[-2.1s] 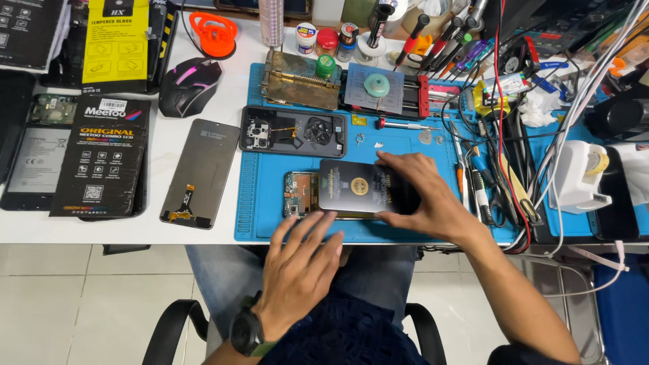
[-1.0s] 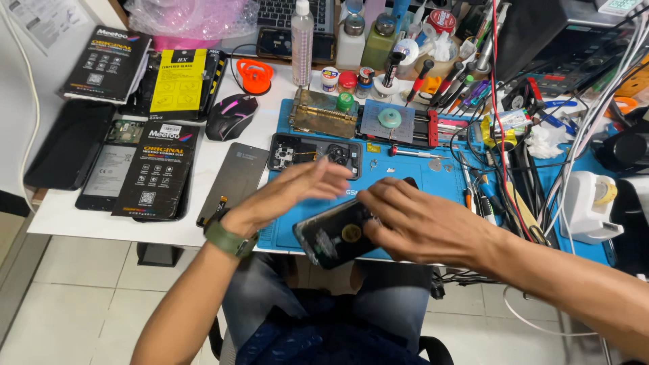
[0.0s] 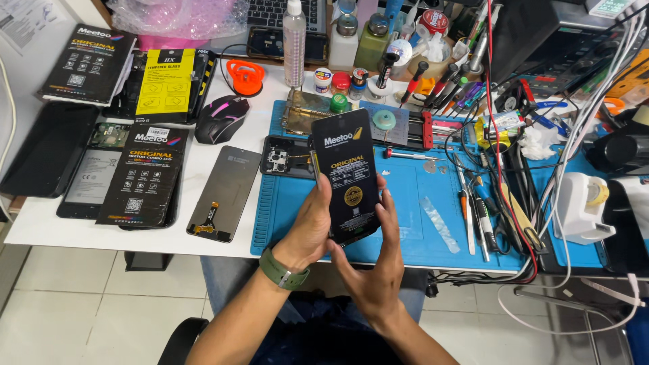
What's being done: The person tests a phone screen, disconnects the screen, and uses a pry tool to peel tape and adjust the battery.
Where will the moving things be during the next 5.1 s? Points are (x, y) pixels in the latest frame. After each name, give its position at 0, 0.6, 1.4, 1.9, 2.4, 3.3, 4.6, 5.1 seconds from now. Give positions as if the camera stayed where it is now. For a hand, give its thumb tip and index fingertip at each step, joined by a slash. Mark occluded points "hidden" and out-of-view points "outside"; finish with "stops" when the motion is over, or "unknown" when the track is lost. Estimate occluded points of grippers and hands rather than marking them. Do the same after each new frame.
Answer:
black Meetoo replacement screen with printed film: (348, 176) (373, 230) (378, 237) (376, 249) (360, 229) (355, 225) (388, 246) (405, 286)
open phone body with yellow-edged battery: (344, 184) (367, 215) (374, 227) (372, 240) (358, 224) (350, 217) (384, 227) (398, 256)
left hand: (323, 180)/(367, 173) (332, 210)/(377, 201) (342, 215)/(383, 205) (345, 226)/(382, 216) (324, 195)/(393, 216) (324, 189)/(386, 216) (335, 207)/(397, 213) (350, 258)/(376, 227)
right hand: (334, 249)/(381, 213) (342, 287)/(402, 281) (385, 265)/(467, 205) (377, 214)/(403, 178) (428, 158)/(416, 191) (416, 186)/(404, 184) (404, 312)/(413, 316) (355, 256)/(470, 317)

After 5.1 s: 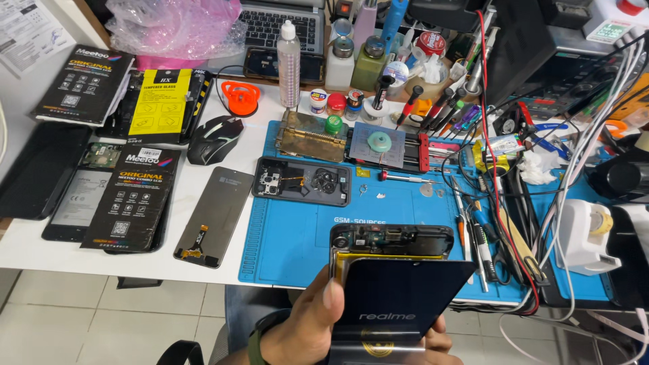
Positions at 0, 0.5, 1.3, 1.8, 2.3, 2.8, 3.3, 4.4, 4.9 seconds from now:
black Meetoo replacement screen with printed film: (391, 319) (388, 254) (373, 237) (381, 247) (382, 257) (385, 245) (376, 241) (375, 268) (368, 261)
open phone body with yellow-edged battery: (387, 284) (375, 243) (375, 237) (375, 234) (379, 239) (378, 232) (370, 232) (371, 258) (361, 252)
left hand: (336, 287)/(366, 251) (338, 215)/(417, 258) (338, 189)/(406, 221) (340, 202)/(412, 224) (345, 207)/(407, 222) (346, 202)/(410, 224) (342, 203)/(408, 232) (346, 228)/(409, 243) (326, 224)/(388, 228)
right hand: (336, 290)/(458, 358) (381, 355)/(410, 356) (377, 355)/(379, 359) (371, 358)/(372, 361) (369, 360)/outside (370, 359)/(370, 361) (400, 339)/(399, 340) (386, 229)/(431, 145) (349, 268)/(374, 162)

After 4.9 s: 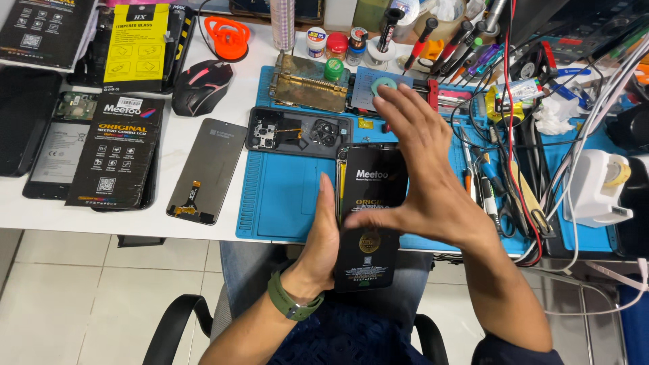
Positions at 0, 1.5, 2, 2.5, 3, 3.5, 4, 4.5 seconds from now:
black Meetoo replacement screen with printed film: (370, 220) (343, 199) (348, 203) (349, 183) (353, 170) (375, 144) (373, 143) (352, 175)
open phone body with yellow-edged battery: (363, 211) hidden hidden hidden (334, 173) (321, 167) (320, 165) (345, 178)
left hand: (325, 181)/(392, 186) (312, 173)/(371, 185) (318, 169)/(379, 194) (315, 161)/(370, 165) (316, 156)/(349, 153) (303, 134)/(347, 159) (303, 134)/(349, 157) (316, 157)/(377, 155)
right hand: (351, 227)/(380, 108) (401, 197)/(394, 192) (420, 180)/(412, 176) (366, 241)/(409, 168) (359, 246)/(382, 186) (425, 201)/(376, 169) (417, 208)/(381, 169) (334, 252)/(387, 208)

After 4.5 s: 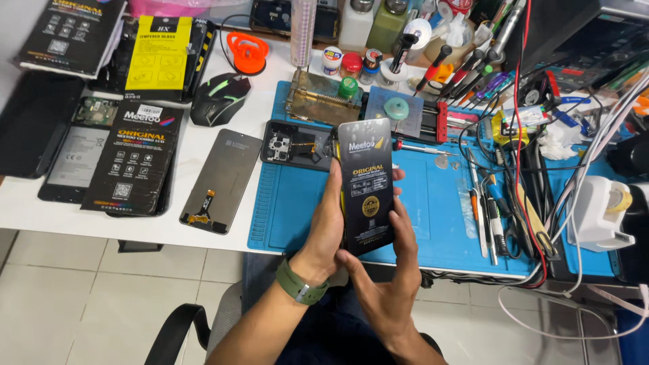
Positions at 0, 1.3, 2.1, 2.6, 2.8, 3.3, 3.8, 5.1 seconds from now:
black Meetoo replacement screen with printed film: (366, 186) (366, 211) (366, 211) (365, 209) (365, 208) (364, 213) (363, 212) (362, 208)
open phone body with yellow-edged battery: (359, 188) (361, 207) (361, 206) (361, 204) (361, 204) (361, 209) (359, 208) (356, 204)
left hand: (332, 167)/(390, 167) (343, 185)/(388, 203) (340, 186)/(382, 199) (344, 182)/(384, 199) (344, 181)/(385, 198) (344, 185)/(385, 201) (342, 185)/(384, 202) (337, 179)/(378, 192)
right hand: (344, 260)/(399, 219) (418, 211)/(401, 192) (405, 223)/(405, 194) (404, 220)/(403, 191) (403, 219)/(403, 190) (402, 223)/(401, 194) (401, 222)/(401, 192) (392, 222)/(400, 188)

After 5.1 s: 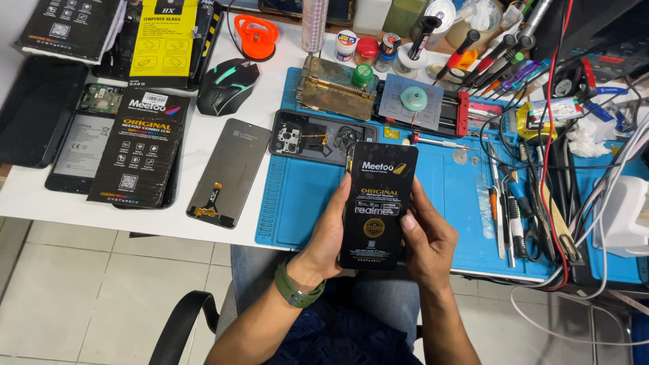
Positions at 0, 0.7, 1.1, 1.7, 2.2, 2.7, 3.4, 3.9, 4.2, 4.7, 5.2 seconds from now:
black Meetoo replacement screen with printed film: (377, 207) (376, 205) (377, 205) (378, 207) (377, 206) (375, 205) (375, 207) (376, 210) (370, 204) (365, 199) (367, 212)
open phone body with yellow-edged battery: (372, 204) (371, 202) (372, 201) (373, 203) (373, 203) (372, 202) (373, 204) (371, 206) (363, 202) (358, 199) hidden
left hand: (353, 178)/(395, 191) (353, 177)/(398, 193) (353, 177)/(397, 194) (353, 178)/(398, 194) (354, 180)/(399, 195) (353, 177)/(398, 191) (348, 183)/(396, 188) (348, 183)/(397, 187) (339, 180)/(398, 194) (334, 176)/(393, 189) (334, 181)/(398, 199)
right hand: (408, 222)/(418, 186) (411, 219)/(419, 185) (412, 219)/(419, 186) (412, 219)/(419, 186) (411, 220)/(417, 186) (406, 218)/(413, 185) (406, 221)/(411, 186) (407, 219)/(414, 186) (427, 225)/(432, 196) (340, 279)/(344, 290) (339, 261)/(343, 266)

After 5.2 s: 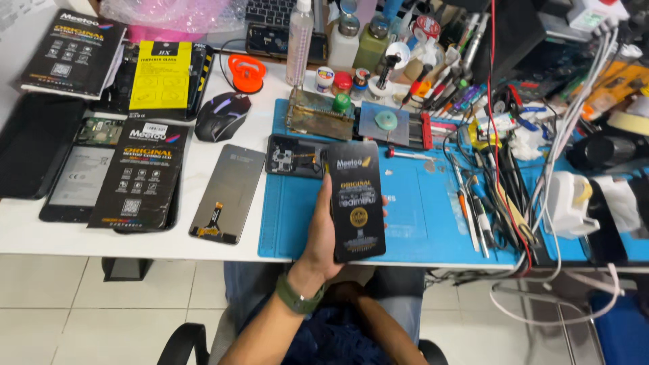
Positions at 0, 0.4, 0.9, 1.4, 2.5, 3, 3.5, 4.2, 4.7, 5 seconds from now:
black Meetoo replacement screen with printed film: (357, 202) (348, 181) (347, 187) (348, 174) (360, 192) (355, 194) (384, 204) (385, 222) (377, 215) (375, 217)
left hand: (330, 178)/(380, 190) (320, 165)/(373, 181) (322, 174)/(368, 181) (322, 156)/(371, 167) (338, 171)/(379, 182) (334, 174)/(371, 180) (359, 180)/(403, 199) (359, 197)/(408, 213) (347, 197)/(402, 211) (345, 197)/(399, 212)
right hand: (327, 267)/(331, 271) (340, 248)/(344, 250) (332, 247)/(335, 247) (303, 259)/(306, 256) (410, 183)/(394, 168) (383, 197)/(379, 172) (401, 258)/(393, 224) (405, 202)/(400, 193) (396, 295)/(394, 266) (381, 296)/(379, 268)

